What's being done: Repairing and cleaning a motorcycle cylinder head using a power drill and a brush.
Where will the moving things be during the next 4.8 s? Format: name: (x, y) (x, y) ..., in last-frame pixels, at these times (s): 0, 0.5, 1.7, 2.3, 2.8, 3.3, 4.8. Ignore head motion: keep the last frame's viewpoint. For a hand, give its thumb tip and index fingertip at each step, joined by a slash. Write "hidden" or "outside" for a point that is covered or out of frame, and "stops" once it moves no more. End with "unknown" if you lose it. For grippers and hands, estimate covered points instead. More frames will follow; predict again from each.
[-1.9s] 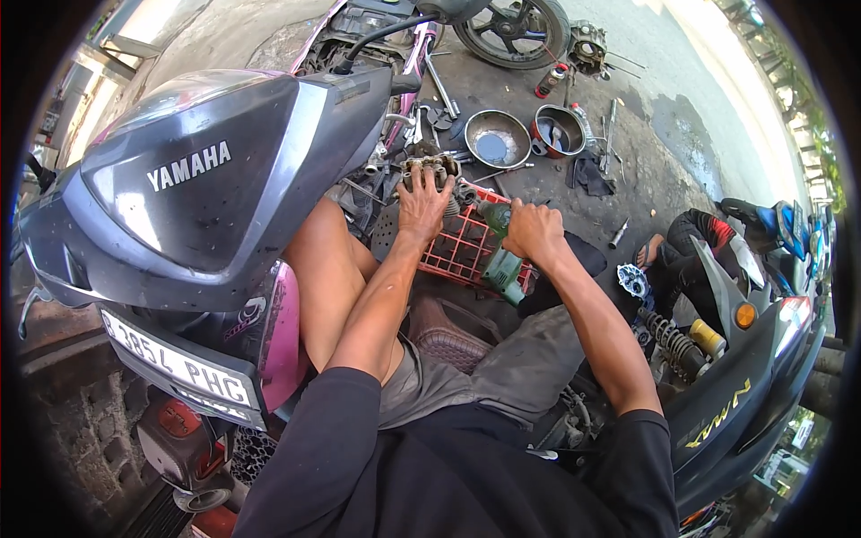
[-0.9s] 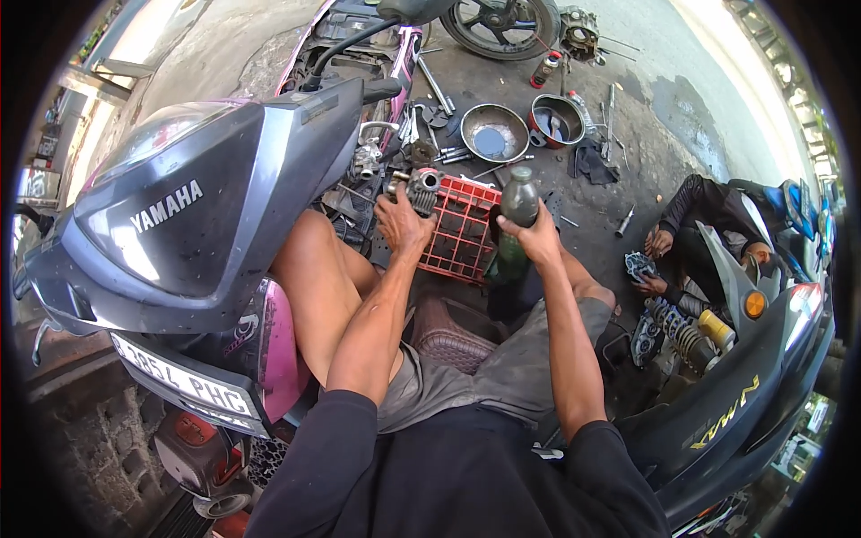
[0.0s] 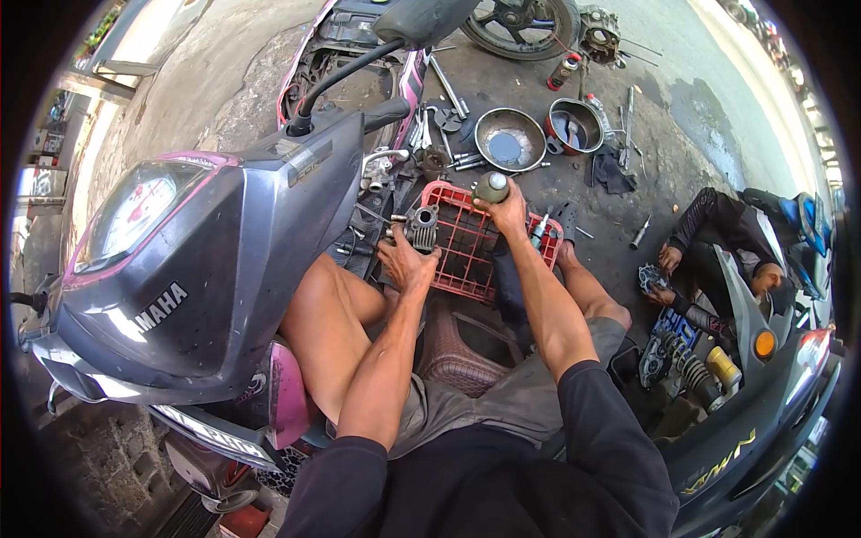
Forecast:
finned metal cylinder head: (417, 231) (424, 229) (443, 260) (439, 259) (436, 254) (437, 266) (485, 288)
plastic bottle of green liquid: (491, 191) (477, 163) (477, 163) (454, 159) (484, 152) (458, 182) (456, 183)
dark cleaning cloth: (510, 285) (510, 285) (510, 285) (510, 285) (510, 285) (510, 285) (536, 280)
left hand: (437, 252)/(396, 226) (439, 256)/(401, 224) (459, 282)/(424, 257) (458, 279)/(421, 257) (456, 276)/(421, 252) (454, 288)/(413, 266) (493, 315)/(467, 274)
right hand: (478, 203)/(500, 178) (489, 221)/(516, 204) (457, 162)/(474, 161) (444, 183)/(456, 175) (470, 188)/(482, 157) (448, 209)/(459, 173) (564, 336)/(585, 314)

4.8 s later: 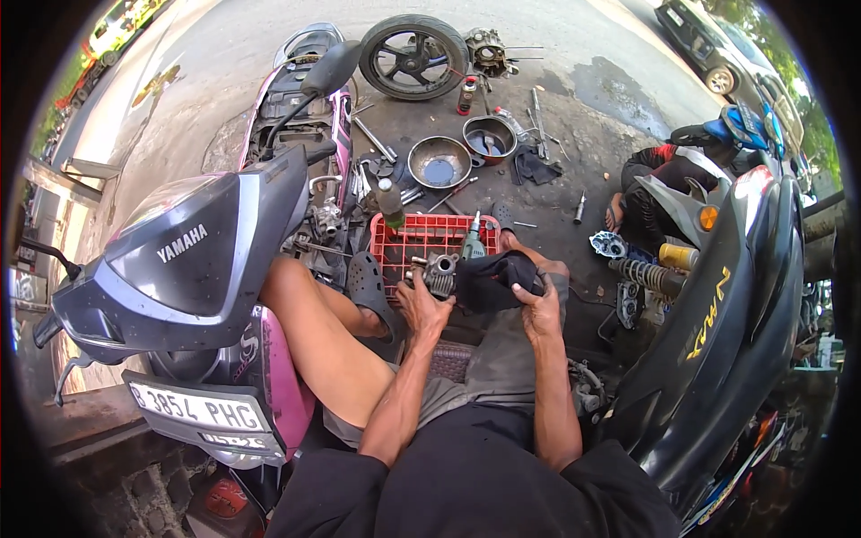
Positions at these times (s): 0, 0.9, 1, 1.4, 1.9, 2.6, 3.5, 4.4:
finned metal cylinder head: (436, 277) (443, 299) (440, 301) (444, 298) (421, 317) (424, 306) (416, 254) (435, 252)
dark cleaning cloth: (496, 281) (464, 280) (459, 282) (464, 282) (441, 309) (448, 302) (440, 263) (495, 272)
left hand: (451, 299)/(417, 270) (454, 326)/(437, 290) (450, 328)/(435, 291) (448, 328)/(434, 291) (448, 344)/(412, 307) (448, 335)/(420, 300) (419, 277)/(418, 238) (436, 280)/(425, 235)
right hand: (511, 286)/(525, 265) (462, 269)/(464, 254) (449, 280)/(448, 264) (484, 262)/(485, 259) (471, 243)/(451, 247) (434, 258)/(441, 240) (446, 257)/(417, 226) (515, 256)/(509, 246)

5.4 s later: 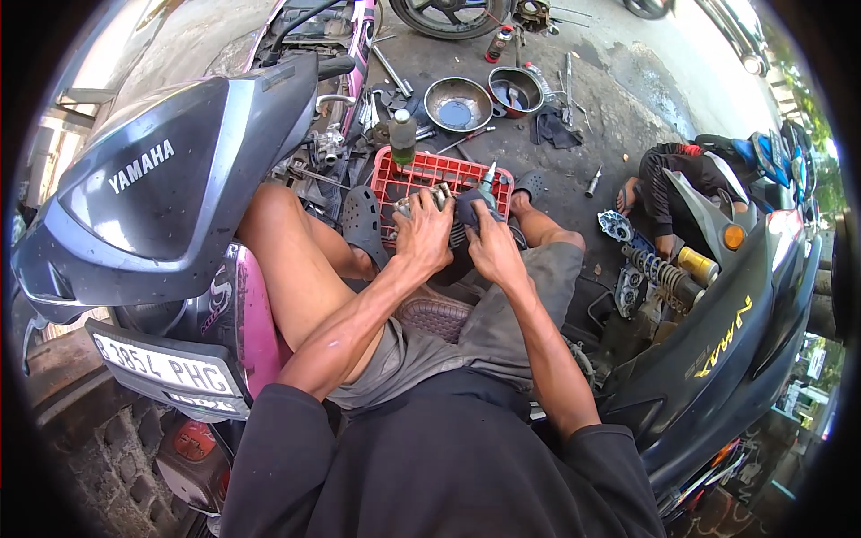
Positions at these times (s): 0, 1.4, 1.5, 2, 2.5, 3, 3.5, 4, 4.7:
finned metal cylinder head: (433, 213) (428, 210) (433, 212) (438, 214) (439, 213) (445, 213) (467, 210) (465, 213) (475, 215)
dark cleaning cloth: (474, 215) (472, 218) (472, 221) (477, 209) (482, 232) (505, 227) (536, 252) (519, 253) (536, 243)
left hand: (440, 245)/(446, 203) (436, 243)/(445, 199) (437, 247)/(443, 203) (434, 244)/(444, 200) (437, 246)/(451, 202) (446, 243)/(451, 199) (457, 244)/(456, 187) (454, 253)/(450, 193) (471, 259)/(460, 194)
right hand: (472, 232)/(479, 210) (477, 216)/(487, 193) (473, 229)/(468, 199) (473, 220)/(481, 192) (491, 218)/(489, 209) (535, 235)/(536, 216) (539, 248)/(555, 236) (533, 251)/(547, 239) (575, 237)/(558, 234)

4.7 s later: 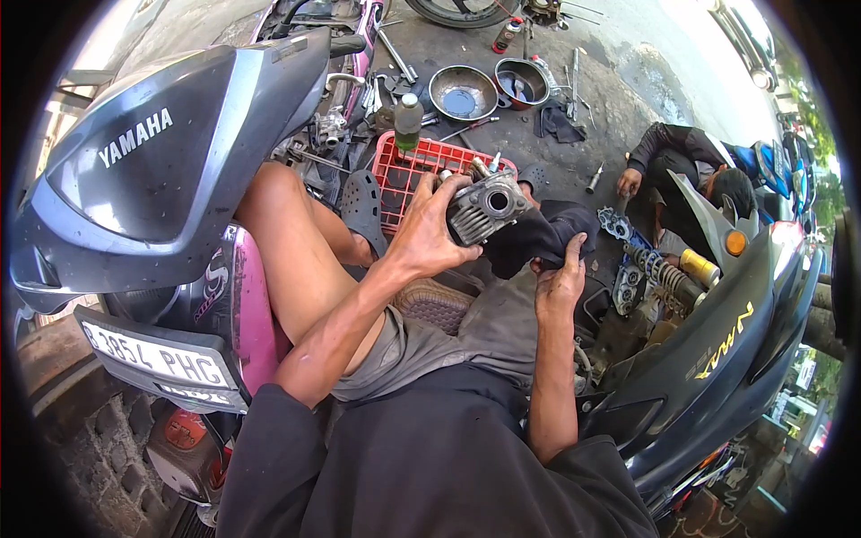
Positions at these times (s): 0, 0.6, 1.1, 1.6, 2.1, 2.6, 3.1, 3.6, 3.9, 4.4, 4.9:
finned metal cylinder head: (482, 204) (474, 193) (457, 197) (447, 206) (446, 223) (434, 222) (477, 214) (485, 251) (489, 252) (500, 253) (503, 254)
dark cleaning cloth: (541, 235) (553, 228) (512, 227) (498, 238) (500, 247) (491, 233) (539, 210) (513, 227) (516, 228) (542, 227) (548, 226)
left hand: (475, 250)/(467, 182) (466, 235)/(462, 171) (449, 240)/(462, 180) (446, 245)/(459, 200) (446, 256)/(462, 215) (437, 251)/(445, 210) (455, 249)/(465, 192) (463, 285)/(490, 227) (470, 289)/(493, 229) (477, 288)/(511, 224) (476, 289)/(513, 229)
right hand: (581, 232)/(563, 228) (571, 252)/(564, 240) (491, 243)/(514, 238) (476, 254)/(491, 244) (487, 260)/(493, 241) (486, 251)/(482, 231) (546, 212)/(542, 208) (491, 245)/(481, 241) (494, 247)/(483, 243) (545, 238)/(527, 225) (554, 238)/(535, 225)

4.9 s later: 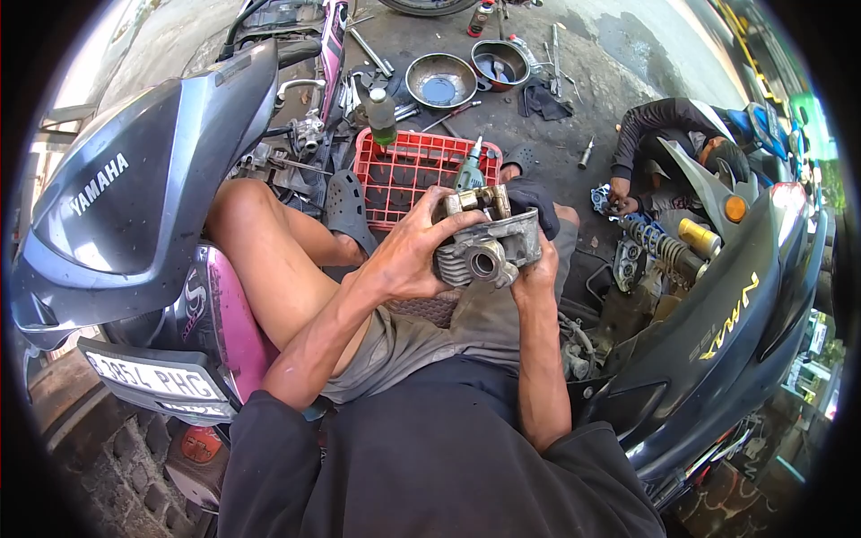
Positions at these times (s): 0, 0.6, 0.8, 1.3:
finned metal cylinder head: (486, 241) (480, 248) (483, 245) (458, 223)
dark cleaning cloth: (533, 207) (517, 216) (526, 213) (542, 222)
left hand: (459, 280)/(488, 215) (458, 281)/(489, 225) (459, 279)/(489, 222) (440, 258)/(465, 208)
right hand: (540, 219)/(519, 207) (513, 235)/(498, 222) (525, 227)/(507, 214) (554, 212)/(554, 207)

